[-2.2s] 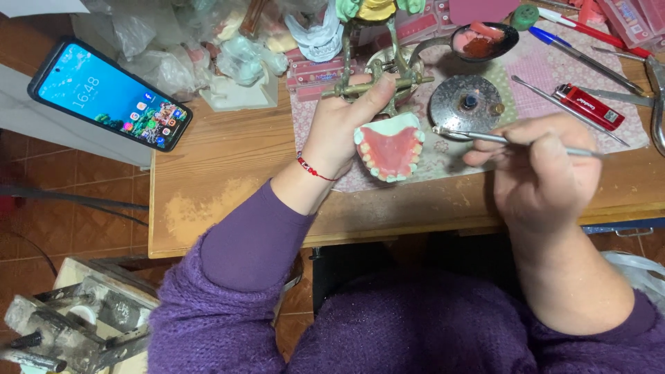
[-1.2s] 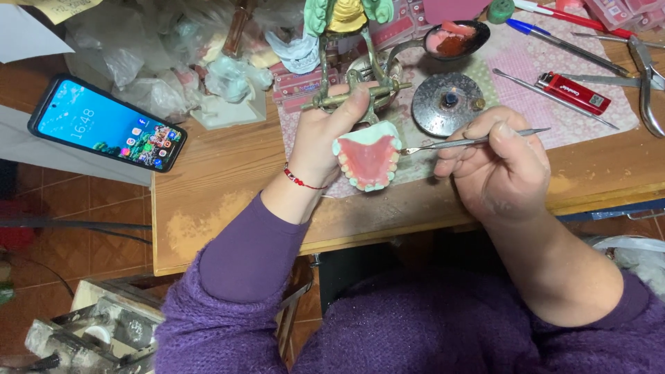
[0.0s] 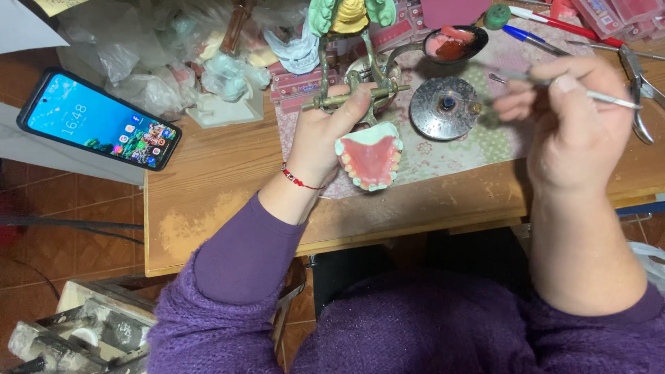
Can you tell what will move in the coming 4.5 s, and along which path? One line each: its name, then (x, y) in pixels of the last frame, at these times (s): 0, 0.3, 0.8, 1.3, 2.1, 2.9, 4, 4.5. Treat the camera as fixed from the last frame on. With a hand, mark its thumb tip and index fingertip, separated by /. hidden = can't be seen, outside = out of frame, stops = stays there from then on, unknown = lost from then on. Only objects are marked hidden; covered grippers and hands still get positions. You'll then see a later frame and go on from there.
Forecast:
metal wax spatula: (561, 86) (521, 104) (521, 107) (516, 132) (470, 161) (518, 120) (518, 108) (517, 113)
left hand: (362, 94)/(375, 91) (365, 97)/(376, 91) (364, 98)/(374, 94) (359, 96)/(375, 90) (360, 99)/(377, 92) (362, 100)/(376, 93) (370, 102)/(373, 119) (371, 104)/(377, 112)
right hand: (558, 75)/(541, 69) (535, 93)/(504, 89) (527, 100)/(506, 93) (518, 122)/(491, 128) (490, 155)/(467, 157) (529, 106)/(503, 117) (530, 97)/(501, 94) (519, 105)/(500, 99)

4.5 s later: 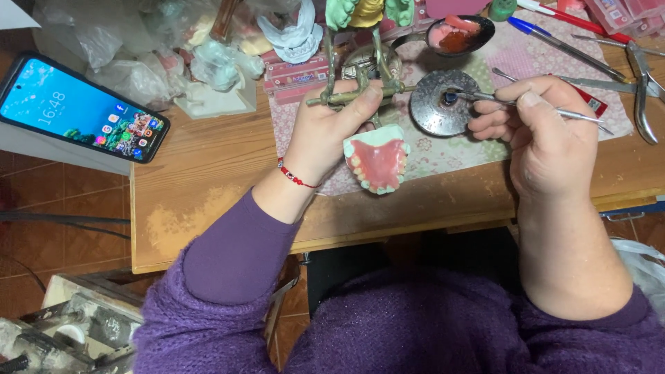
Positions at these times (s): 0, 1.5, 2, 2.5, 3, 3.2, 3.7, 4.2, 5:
metal wax spatula: (526, 106) (530, 108) (530, 107) (482, 173) (475, 177) (472, 177) (477, 173) (480, 176) (477, 186)
left hand: (375, 94)/(380, 103) (377, 96)/(382, 105) (378, 97)/(381, 103) (374, 97)/(380, 110) (372, 101)/(367, 126) (373, 101)/(366, 129) (372, 100)/(372, 121) (371, 98)/(371, 121) (370, 97)/(365, 125)
right hand: (528, 98)/(508, 92) (532, 101)/(512, 93) (532, 98)/(510, 92) (483, 179)/(459, 175) (469, 184)/(449, 178) (467, 186)/(448, 180) (477, 181)/(454, 176) (478, 183)/(457, 180) (473, 193)/(456, 191)

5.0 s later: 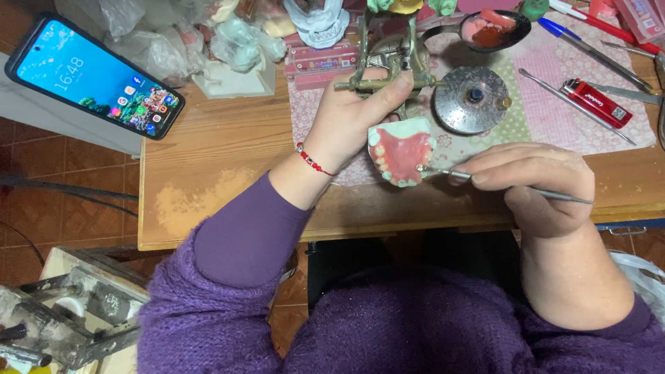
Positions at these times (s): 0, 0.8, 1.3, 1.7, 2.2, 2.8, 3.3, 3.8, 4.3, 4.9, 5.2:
metal wax spatula: (506, 185) (505, 192) (516, 162) (546, 119) (584, 56) (521, 145) (515, 154) (511, 158) (520, 173) (502, 171) (506, 160)
left hand: (404, 83)/(394, 113) (404, 82)/(401, 111) (405, 84)/(398, 112) (405, 84)/(396, 114) (405, 82)/(394, 115) (402, 86)/(396, 115) (405, 86)/(396, 118) (406, 87)/(397, 118) (405, 87)/(394, 117) (404, 86)/(412, 101) (402, 87)/(395, 118)
right hand: (502, 191)/(482, 189) (502, 201)/(480, 194) (515, 169)/(492, 156) (542, 120)/(522, 114) (602, 40)/(570, 40) (532, 147)/(509, 144) (524, 159)/(502, 153) (519, 164)/(499, 155) (532, 181)/(509, 172) (504, 175)/(489, 168) (505, 165)/(489, 158)

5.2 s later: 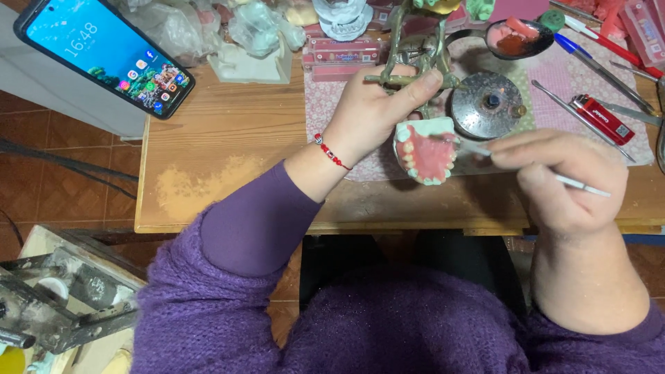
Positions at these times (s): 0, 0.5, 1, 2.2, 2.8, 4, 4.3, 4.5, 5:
metal wax spatula: (522, 165) (596, 69) (536, 158) (536, 180) (539, 185) (568, 120) (574, 123) stops
left hand: (432, 83)/(418, 114) (433, 78)/(428, 102) (432, 79)/(436, 92) (433, 85)/(440, 75) (429, 80)/(439, 86) (434, 82)/(426, 101) (436, 82)/(433, 93) stops
right hand: (521, 170)/(505, 162) (618, 57)/(593, 56) (555, 164)/(530, 156) (531, 176)/(520, 177) (546, 193)/(531, 181) (576, 115)/(565, 106) (581, 117)/(569, 108) stops

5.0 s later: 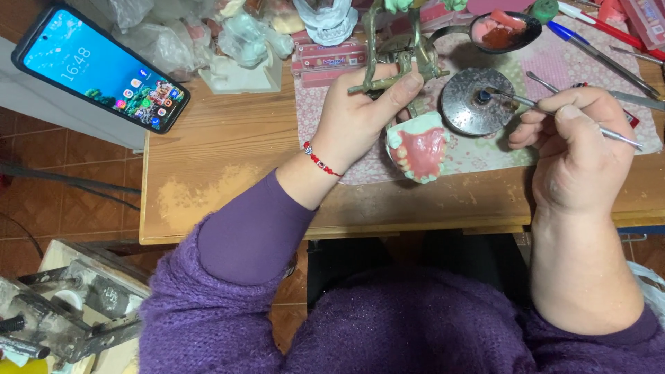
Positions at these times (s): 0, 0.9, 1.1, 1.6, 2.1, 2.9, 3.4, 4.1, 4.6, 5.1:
metal dental articulator with casts and wax denture: (400, 81) (398, 81) (399, 81) (398, 82) (397, 82) (399, 83) (396, 80) (385, 77) (376, 75) (377, 74)
metal wax spatula: (564, 117) (562, 118) (562, 118) (562, 119) (503, 173) (515, 167) (588, 94) (594, 93) (484, 177) (488, 176)
left hand: (415, 84)/(412, 100) (413, 85)/(414, 98) (413, 85)/(412, 101) (413, 85)/(412, 103) (412, 88)/(417, 91) (413, 92)/(419, 90) (409, 84)/(416, 88) (393, 90)/(398, 50) (386, 88)/(389, 35) (385, 85)/(386, 33)
right hand: (570, 115)/(555, 103) (575, 111)/(555, 105) (574, 112)/(557, 104) (572, 112)/(553, 107) (502, 182)/(485, 169) (514, 175)/(496, 159) (596, 81)/(590, 73) (617, 80)/(583, 85) (488, 177)/(472, 168) (490, 179)/(478, 170)

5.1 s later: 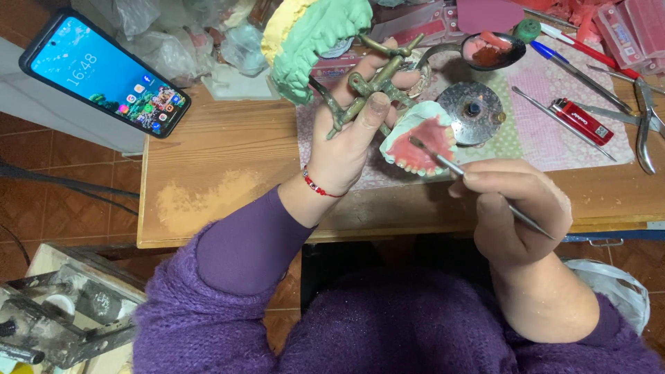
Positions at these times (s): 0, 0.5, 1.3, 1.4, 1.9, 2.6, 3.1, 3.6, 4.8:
metal dental articulator with casts and wax denture: (376, 88) (374, 86) (376, 85) (375, 84) (375, 84) (369, 83) stops
metal wax spatula: (482, 188) (470, 200) (469, 197) (465, 197) (469, 199) (568, 89) (574, 105) (579, 147) (489, 180)
left hand: (385, 99)/(385, 50) (380, 97)/(383, 54) (384, 94)/(386, 53) (384, 95)/(384, 52) (383, 93)/(385, 53) (383, 100)/(372, 39) stops
right hand: (484, 191)/(472, 182) (467, 203)/(459, 192) (459, 198)/(455, 193) (455, 205)/(453, 189) (461, 196)/(456, 194) (580, 79)/(564, 74) (594, 96)/(571, 89) (609, 143)/(580, 138) (494, 193)/(483, 178)

